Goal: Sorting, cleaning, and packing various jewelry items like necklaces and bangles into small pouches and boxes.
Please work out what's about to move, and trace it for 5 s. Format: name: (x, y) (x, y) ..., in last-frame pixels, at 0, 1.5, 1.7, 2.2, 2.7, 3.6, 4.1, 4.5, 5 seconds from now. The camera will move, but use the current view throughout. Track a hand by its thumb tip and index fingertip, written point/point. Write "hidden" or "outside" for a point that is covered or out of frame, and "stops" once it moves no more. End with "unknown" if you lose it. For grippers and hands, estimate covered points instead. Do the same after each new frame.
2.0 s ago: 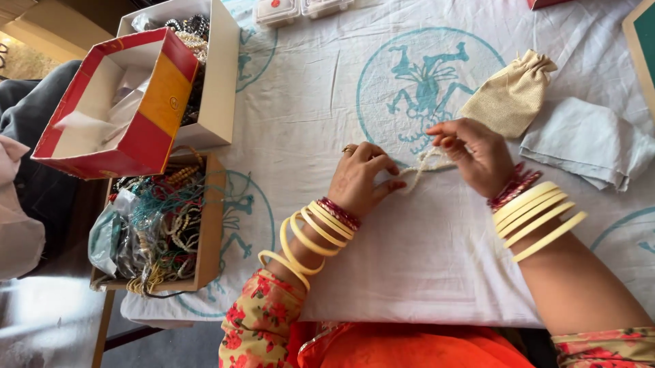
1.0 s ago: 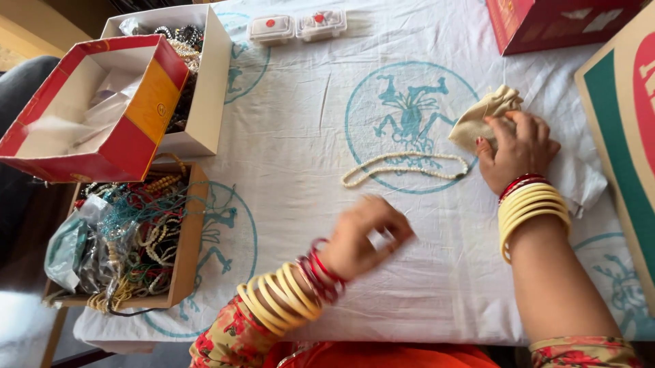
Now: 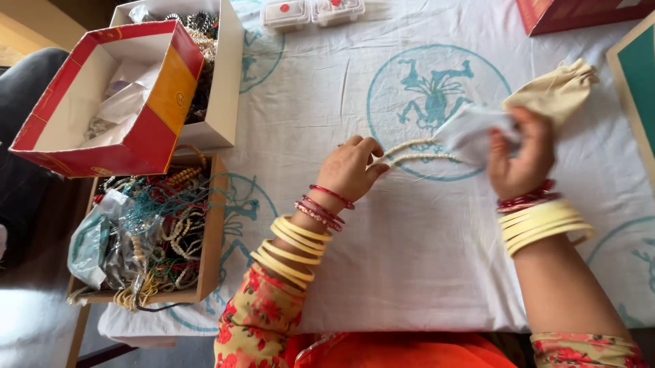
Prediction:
white pearl necklace: (422, 151) (403, 165) (463, 168) (411, 166) (416, 181) (421, 157) (466, 162) (402, 166) (377, 166)
pale blue cleaning cloth: (476, 133) (470, 115) (421, 146) (484, 143) (502, 176) (443, 125) (454, 110) (464, 124) (416, 140)
left hand: (387, 166)/(380, 152) (358, 162)/(349, 160) (355, 163)/(345, 159) (338, 152)/(325, 147) (367, 170)/(365, 165) (361, 170)/(359, 159) (368, 159)/(359, 157) (362, 164)/(355, 161) (361, 163)/(353, 160)
right hand: (495, 132)/(513, 111) (449, 140)/(438, 142) (387, 187)/(382, 174) (481, 152)/(478, 152) (472, 183)/(475, 178) (399, 174)/(384, 151) (411, 171)/(402, 158) (464, 158)/(458, 152) (420, 183)/(410, 169)

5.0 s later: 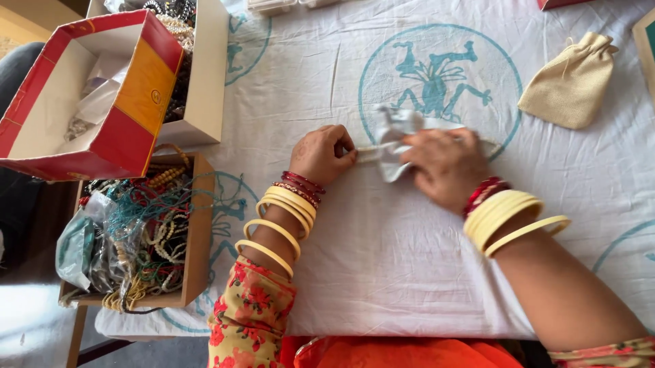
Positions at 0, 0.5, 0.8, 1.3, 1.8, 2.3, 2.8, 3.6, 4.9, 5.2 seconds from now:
white pearl necklace: (374, 154) (406, 153) (372, 155) (386, 156) (404, 169) (392, 153) (373, 162) (388, 156) (381, 165) (383, 175)
pale blue cleaning cloth: (401, 138) (456, 111) (413, 139) (413, 131) (453, 110) (458, 114) (420, 127) (450, 115) (427, 123) (416, 125)
left hand: (354, 154)/(347, 151) (358, 145)/(342, 137) (356, 151)/(345, 148) (375, 165)/(373, 156) (354, 168)/(334, 166) (343, 158)/(332, 154) (355, 159)/(346, 153) (334, 167)/(325, 162) (347, 159)/(341, 151) (356, 157)/(342, 141)
right hand: (416, 174)/(406, 160) (468, 142)/(459, 125) (423, 172)/(412, 161) (408, 171)/(394, 153) (454, 139)/(443, 129) (467, 146)/(452, 142) (425, 161)/(408, 155) (467, 146)/(448, 135) (444, 152)/(429, 145) (431, 153)/(420, 142)

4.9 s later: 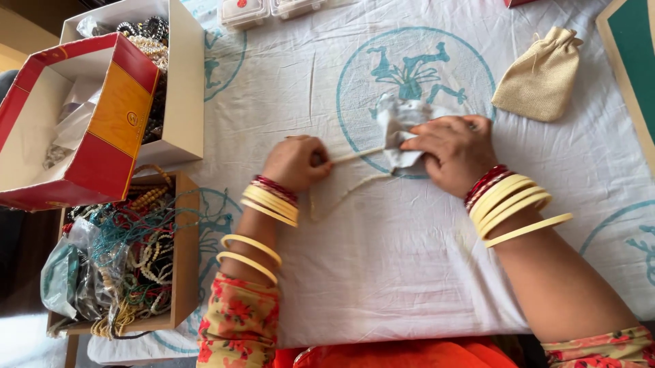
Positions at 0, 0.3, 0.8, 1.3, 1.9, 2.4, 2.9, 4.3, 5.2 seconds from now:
white pearl necklace: (363, 171) (365, 181) (360, 172) (357, 174) (355, 184) (362, 194) (379, 173) (385, 175) (388, 159)
pale blue cleaning cloth: (406, 127) (394, 130) (402, 135) (391, 139) (391, 138) (389, 135) (423, 114) (385, 146) (448, 108)
left hand: (330, 167)/(324, 160) (338, 165)/(323, 150) (322, 159)/(309, 153) (340, 157)/(328, 156) (350, 167)/(348, 158) (352, 163)/(341, 146) (350, 174)/(331, 174) (362, 175)/(353, 163) (334, 176)/(326, 170)
right hand: (424, 155)/(409, 148) (412, 157)/(400, 146) (422, 158)/(407, 151) (415, 165)/(397, 157) (401, 175)/(387, 168) (400, 163)/(381, 156) (441, 143)/(418, 134) (397, 180)/(377, 161) (449, 137)/(441, 119)

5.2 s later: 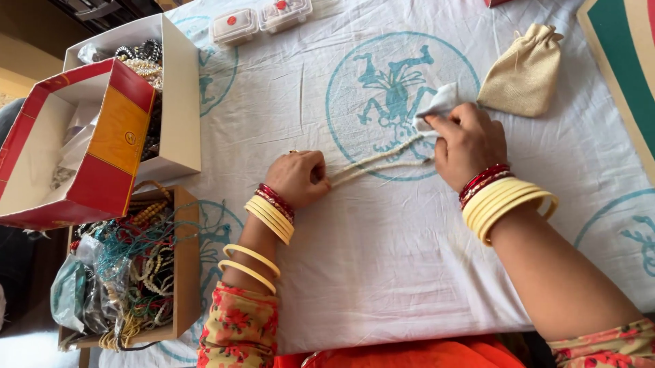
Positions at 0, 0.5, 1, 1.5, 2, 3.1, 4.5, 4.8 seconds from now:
white pearl necklace: (382, 163) (393, 168) (377, 183) (377, 176) (381, 174) (405, 167) (394, 160) (402, 159)
pale blue cleaning cloth: (437, 109) (428, 119) (412, 133) (390, 146) (430, 111) (442, 113) (431, 117) (443, 110)
left hand: (329, 182)/(322, 176) (359, 190)/(352, 182) (336, 176)/(327, 175) (371, 184)/(363, 173) (341, 178)/(327, 176) (357, 177)/(350, 175) (367, 162)/(354, 162) (371, 166)/(360, 163)
right hand: (440, 137)/(431, 121) (433, 151)/(419, 138) (417, 164)/(403, 150) (399, 175)/(378, 164) (433, 139)/(423, 124) (447, 141)/(437, 126) (425, 150)/(419, 133) (440, 136)/(438, 124)

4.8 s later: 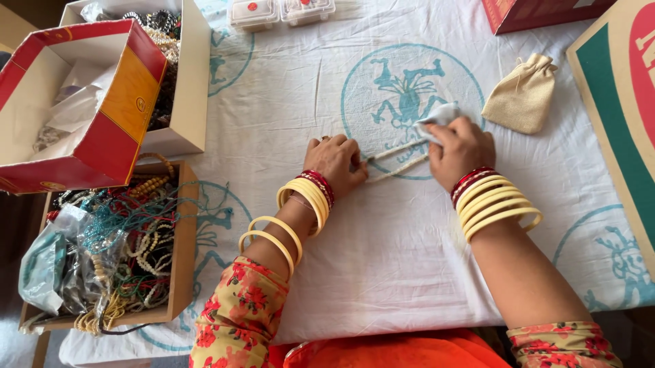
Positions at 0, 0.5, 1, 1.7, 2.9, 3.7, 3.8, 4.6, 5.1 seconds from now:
white pearl necklace: (397, 160) (391, 163) (452, 143) (388, 171) (393, 161) (402, 185) (386, 190) (386, 181) (405, 180)
pale blue cleaning cloth: (438, 120) (421, 129) (407, 136) (415, 136) (443, 120) (452, 124) (419, 134) (423, 141) (447, 115)
left hand: (368, 164)/(357, 160) (370, 165)/(360, 162) (370, 164)/(365, 153) (367, 169)/(361, 162) (358, 161)/(349, 159) (357, 158)/(347, 156) (381, 167)/(367, 153) (367, 168)/(356, 162) (370, 180)/(361, 176)
right hand: (433, 143)/(432, 132) (416, 158)/(407, 143) (402, 171)/(390, 155) (406, 167)/(399, 153) (425, 153)/(417, 136) (427, 152)/(421, 136) (409, 165)/(400, 149) (413, 172)/(402, 156) (438, 137)/(443, 121)

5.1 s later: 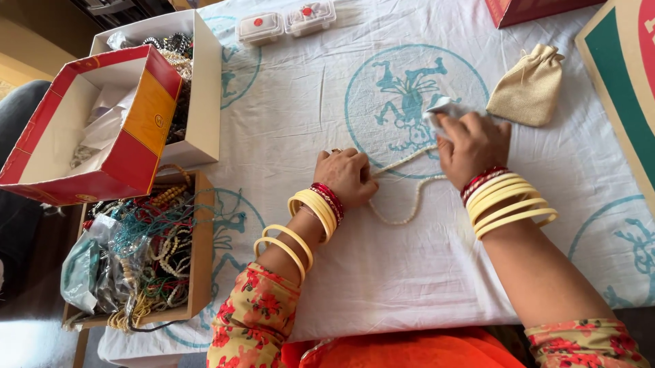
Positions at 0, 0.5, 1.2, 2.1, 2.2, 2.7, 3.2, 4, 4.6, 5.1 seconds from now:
white pearl necklace: (407, 181) (397, 180) (376, 159) (360, 122) (362, 131) (349, 138) (333, 118) (353, 133) (350, 140) (350, 149)
pale blue cleaning cloth: (443, 114) (448, 123) (444, 153) (519, 151) stops
left hand: (372, 182)/(363, 178) (354, 166)/(345, 166) (328, 143)/(320, 142) (348, 126)/(351, 132) (346, 126)/(355, 136) (339, 137)/(344, 122) (320, 126)/(324, 104) (354, 141)/(344, 128) (346, 138)/(351, 142) (360, 148)/(339, 151)
right hand: (438, 136)/(442, 119) (445, 142)/(444, 131) (450, 174)/(433, 167) (363, 121)/(368, 118) (363, 118)/(370, 113) (349, 141)/(353, 138) (350, 138)/(355, 135) (356, 138)/(358, 131) (348, 151)/(345, 131) (351, 152)/(355, 143)

